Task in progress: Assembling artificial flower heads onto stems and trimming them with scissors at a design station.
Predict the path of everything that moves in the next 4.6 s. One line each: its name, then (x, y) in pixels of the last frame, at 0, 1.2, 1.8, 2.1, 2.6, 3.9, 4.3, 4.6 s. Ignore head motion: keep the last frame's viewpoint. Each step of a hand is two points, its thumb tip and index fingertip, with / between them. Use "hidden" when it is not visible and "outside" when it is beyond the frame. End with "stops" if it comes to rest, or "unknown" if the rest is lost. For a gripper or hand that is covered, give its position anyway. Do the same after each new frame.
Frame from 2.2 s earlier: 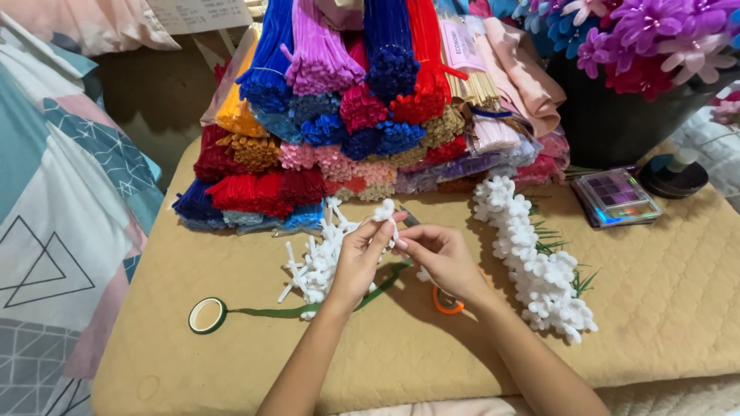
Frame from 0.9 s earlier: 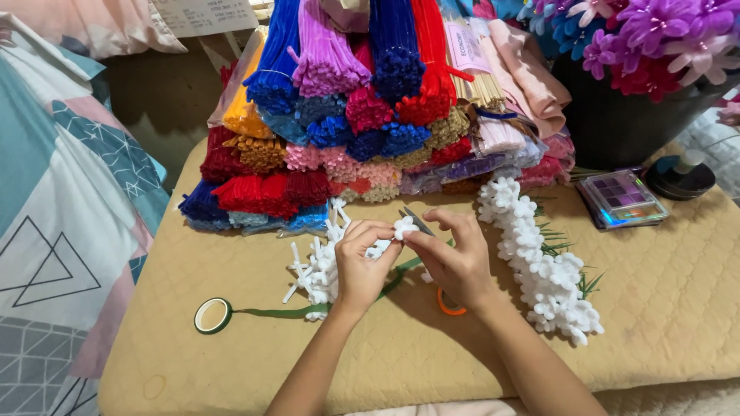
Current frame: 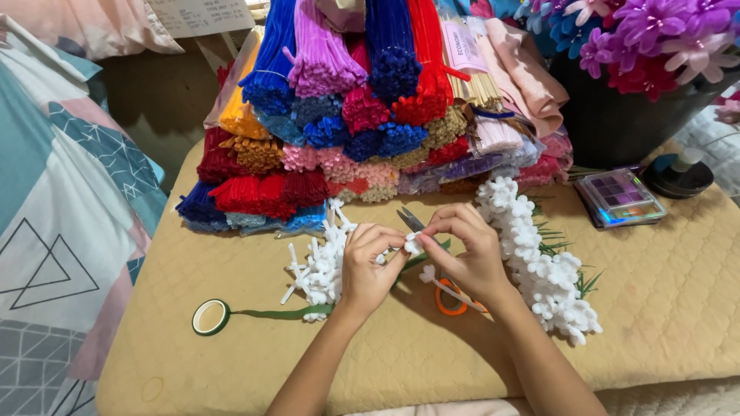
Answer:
white pipe-cleaner flower: (414, 244) (392, 218) (385, 224) (387, 221) (376, 214) (385, 223) (410, 225) (422, 227)
roll of green floral tape: (210, 317) (210, 317) (210, 317) (210, 317) (210, 317) (225, 318) stops
left hand: (410, 247)/(409, 250) (400, 230)/(397, 224) (394, 230)/(390, 223) (397, 228)/(391, 221) (389, 225)/(387, 223) (391, 238)/(396, 223) (402, 242)/(398, 219) (408, 242)/(406, 229)
right hand: (420, 236)/(422, 234) (403, 254)/(398, 235) (394, 251)/(383, 254) (404, 238)/(397, 223) (408, 253)/(399, 248) (455, 220)/(454, 185) (414, 251)/(416, 197) (418, 240)/(428, 204)

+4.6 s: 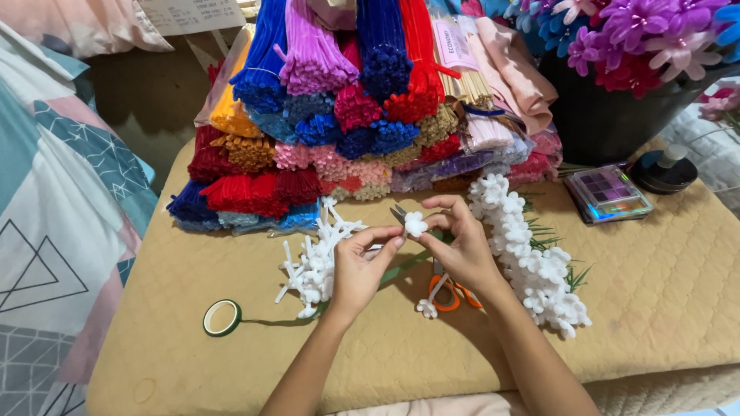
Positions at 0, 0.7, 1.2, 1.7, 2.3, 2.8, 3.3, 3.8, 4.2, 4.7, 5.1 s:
white pipe-cleaner flower: (415, 224) (400, 218) (407, 221) (403, 214) (412, 219) (420, 223) (410, 223) (416, 222) (413, 223) (420, 225) (423, 224)
left hand: (401, 240)/(399, 227) (399, 233)/(402, 226) (405, 237)/(410, 233) (393, 231)/(394, 222) (400, 237)/(392, 223) (409, 242)/(406, 227) (402, 240)/(407, 238) (409, 245)/(409, 238) (404, 244)/(407, 241) (407, 246)/(407, 244) (412, 247)/(413, 241)
right hand: (411, 237)/(421, 202) (421, 229)/(419, 195) (418, 230)/(417, 194) (410, 245)/(409, 236) (406, 242)/(409, 235) (408, 235)/(411, 230) (408, 239)/(406, 232) (409, 234)/(410, 234) (406, 236)/(408, 234) (409, 239)/(412, 238) (410, 235)/(417, 236)

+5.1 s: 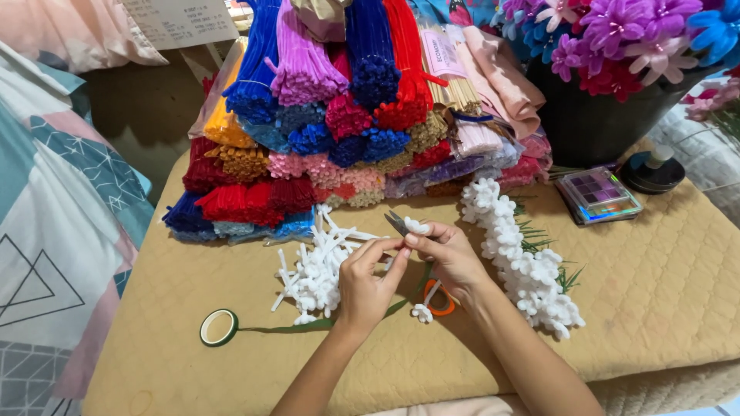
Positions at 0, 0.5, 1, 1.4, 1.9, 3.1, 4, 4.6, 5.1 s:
left hand: (405, 250)/(406, 244) (402, 248)/(407, 247) (398, 245)/(401, 246) (410, 252)/(411, 245) (401, 248)/(407, 248) (404, 258)/(401, 254) (409, 260)/(412, 262) (409, 265)/(411, 277) (411, 268)/(410, 281)
right hand: (404, 238)/(411, 240) (402, 241)/(404, 240) (400, 237)/(399, 235) (410, 235)/(413, 236) (415, 241)/(412, 194) (402, 257)/(405, 207) (402, 254)/(410, 212) (398, 256)/(403, 251) (403, 255)/(411, 247)

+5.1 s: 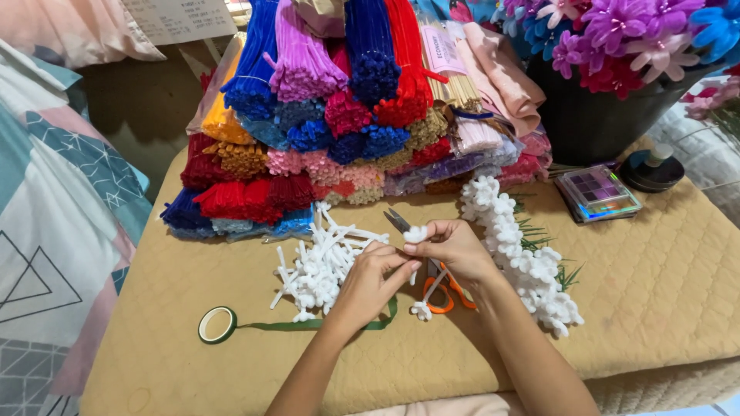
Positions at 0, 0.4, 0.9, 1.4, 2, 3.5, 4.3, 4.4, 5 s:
white pipe-cleaner flower: (415, 235) (415, 230) (415, 224) (421, 228) (422, 223) (426, 213) (421, 210) stops
left hand: (411, 264)/(410, 277) (407, 258)/(410, 272) (410, 260)/(402, 258) (411, 265)/(410, 264) (412, 267)/(412, 266) stops

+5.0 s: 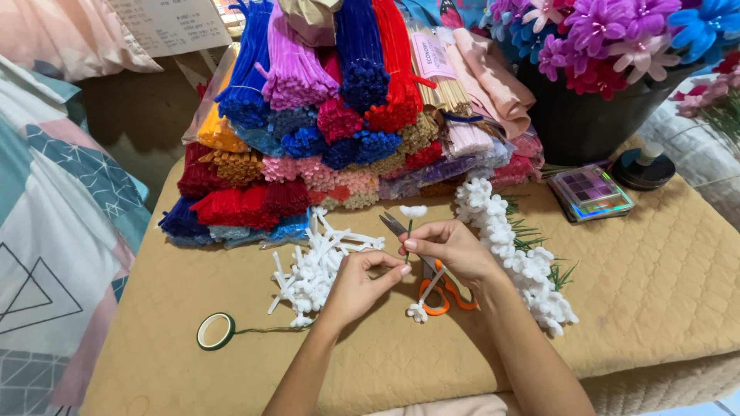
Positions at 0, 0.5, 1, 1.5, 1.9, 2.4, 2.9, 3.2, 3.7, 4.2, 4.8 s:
white pipe-cleaner flower: (413, 213) (393, 222) (337, 203) (323, 204) (307, 222) (300, 243) (303, 249) (310, 254) (283, 253) (357, 226) (381, 243)
white pipe-cleaner flower: (417, 312) (417, 312) (417, 309) (422, 233) stops
orange-handled scissors: (430, 265) (430, 265) (430, 265) (430, 265) (418, 264) (391, 340) (366, 324) (368, 312) (423, 297) (405, 312) (411, 316)
left hand: (409, 274)/(411, 269) (410, 278)/(408, 274) (386, 245)/(382, 241) (378, 235)/(373, 224) (366, 235)/(362, 226) (358, 231)/(357, 227) (365, 237)/(363, 231) (371, 239)/(371, 234) (348, 232)/(345, 226) (396, 273)/(397, 252) (390, 290)/(374, 245)
right hand: (400, 246)/(400, 240) (388, 256)/(399, 249) (430, 294)/(423, 289) (421, 252)/(431, 249) (432, 295)/(452, 300) (405, 368)/(387, 377) (381, 363)/(360, 357) (377, 354)/(364, 351) (433, 343)/(437, 333) (422, 337)/(435, 336) (389, 272)/(383, 262)

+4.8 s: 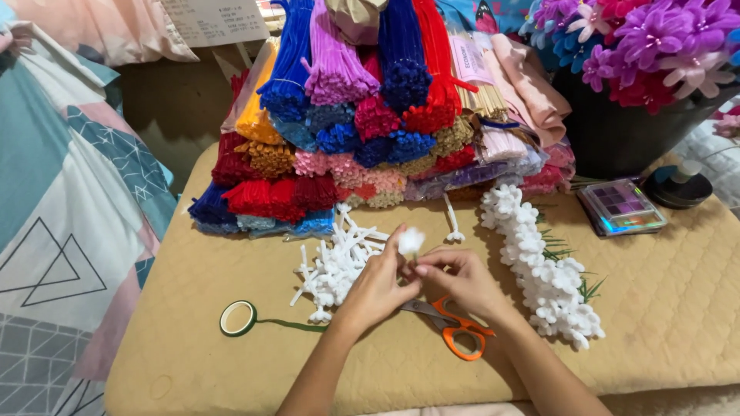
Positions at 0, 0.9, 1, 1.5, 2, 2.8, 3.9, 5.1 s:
white pipe-cleaner flower: (410, 242) (457, 219) (454, 217) (470, 223) (468, 226) (532, 247) hidden hidden
white pipe-cleaner flower: (456, 236) (456, 236) (456, 236) (456, 236) (456, 236) (456, 236) (453, 224) (407, 233)
left hand: (418, 288)/(404, 243) (423, 278)/(415, 228) (424, 279)/(419, 231) (421, 273)/(417, 232) (419, 273)/(424, 239) (398, 235)/(402, 235) (416, 247)/(424, 242) (415, 241)/(419, 241)
right hand: (417, 271)/(410, 260) (427, 248)/(429, 251) (428, 246)/(433, 251) (437, 245)/(433, 244) (431, 246)/(443, 254) (473, 250)/(486, 242) (451, 244)/(450, 237) (416, 260)/(408, 262)

